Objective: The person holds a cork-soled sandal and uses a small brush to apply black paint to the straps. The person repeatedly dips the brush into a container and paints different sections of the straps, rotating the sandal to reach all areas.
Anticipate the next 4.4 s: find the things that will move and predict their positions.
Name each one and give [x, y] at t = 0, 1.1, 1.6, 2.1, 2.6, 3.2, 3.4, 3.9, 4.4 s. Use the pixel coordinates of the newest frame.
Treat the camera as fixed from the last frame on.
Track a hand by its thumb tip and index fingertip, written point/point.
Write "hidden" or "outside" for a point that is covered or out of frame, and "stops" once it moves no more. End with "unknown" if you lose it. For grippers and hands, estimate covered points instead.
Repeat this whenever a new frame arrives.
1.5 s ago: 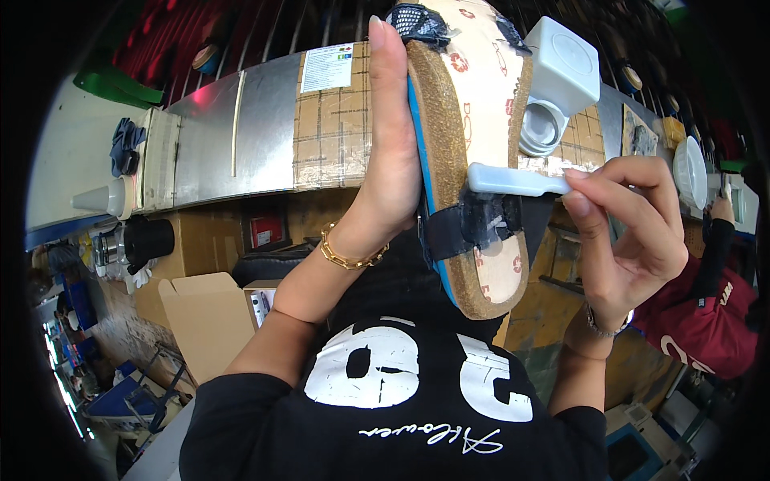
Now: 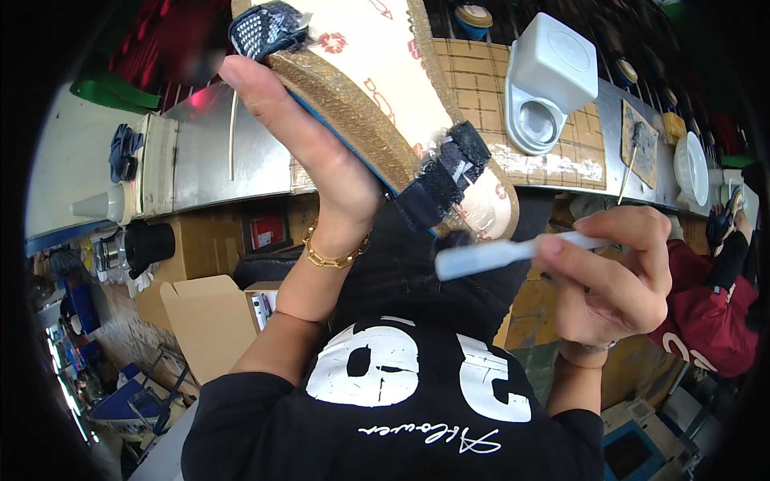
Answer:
cork-soled sandal with dark straps: [385, 114] [463, 135] [478, 154] [467, 152] [445, 140] [364, 108] [276, 24] [272, 15] [266, 17]
cork-soled sandal with dark straps: hidden [380, 6] [380, 6] [380, 6] [380, 6] [380, 6] [380, 6] [380, 6] outside
small white-handled brush: [511, 251] [515, 265] [524, 266] [507, 236] [489, 297] [503, 142] [593, 127] [540, 147] [543, 153]
left hand: [311, 101]/[219, 65] [392, 7]/[494, 44] [416, 16]/[513, 52] [416, 23]/[498, 55] [385, 12]/[481, 43] [309, 58]/[368, 52] [249, 24]/[284, 15] [240, 38]/[274, 30] [401, 10]/outside
right hand: [539, 267]/[545, 236] [536, 251]/[536, 232] [533, 255]/[537, 232] [537, 242]/[541, 217] [520, 287]/[513, 266] [526, 152]/[537, 132] [586, 143]/[591, 129] [549, 163]/[551, 147] [553, 164]/[546, 152]

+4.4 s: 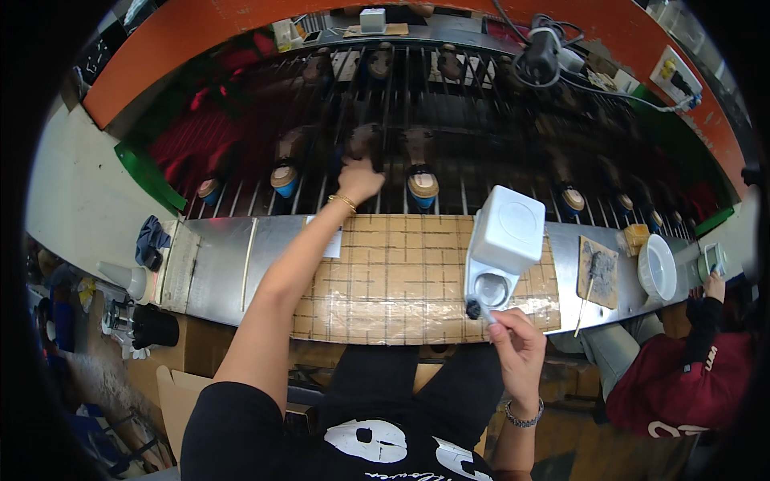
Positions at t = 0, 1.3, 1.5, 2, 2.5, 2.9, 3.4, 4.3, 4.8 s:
cork-soled sandal with dark straps: [361, 150] [385, 338] [422, 344] [450, 350] [455, 358] [455, 356] [440, 338] [438, 337] [428, 335]
small white-handled brush: [486, 316] [513, 300] [539, 292] [504, 310] [518, 330] [511, 364] [498, 335] [499, 353] [473, 395]
left hand: [390, 176]/[361, 148] [399, 324]/[365, 271] [406, 319]/[394, 279] [437, 342]/[418, 279] [421, 340]/[416, 277] [420, 340]/[408, 276] [406, 322]/[392, 266] [397, 308]/[383, 256] [398, 301]/[378, 255]
right hand: [494, 325]/[489, 315] [524, 302]/[518, 302] [545, 305]/[550, 294] [521, 320]/[526, 304] [533, 336]/[537, 321] [528, 367]/[529, 351] [510, 344]/[516, 328] [513, 355]/[516, 336] [482, 394]/[484, 385]

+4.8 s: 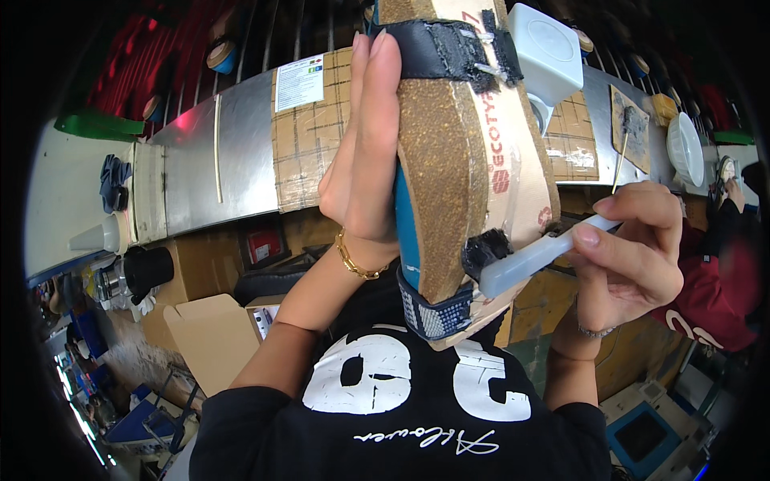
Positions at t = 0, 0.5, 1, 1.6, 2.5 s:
cork-soled sandal with dark straps: [463, 162] [470, 161] [478, 165] [449, 139] [454, 136]
small white-handled brush: [544, 251] [566, 212] [542, 265] [539, 107] [538, 209]
left hand: [411, 117]/[372, 49] [444, 106]/[386, 40] [455, 104]/[408, 20] [455, 101]/[375, 35] [454, 94]/[375, 15]
right hand: [550, 250]/[568, 232] [563, 221]/[587, 191] [557, 268]/[571, 240] [566, 133]/[570, 109] [550, 211]/[568, 190]

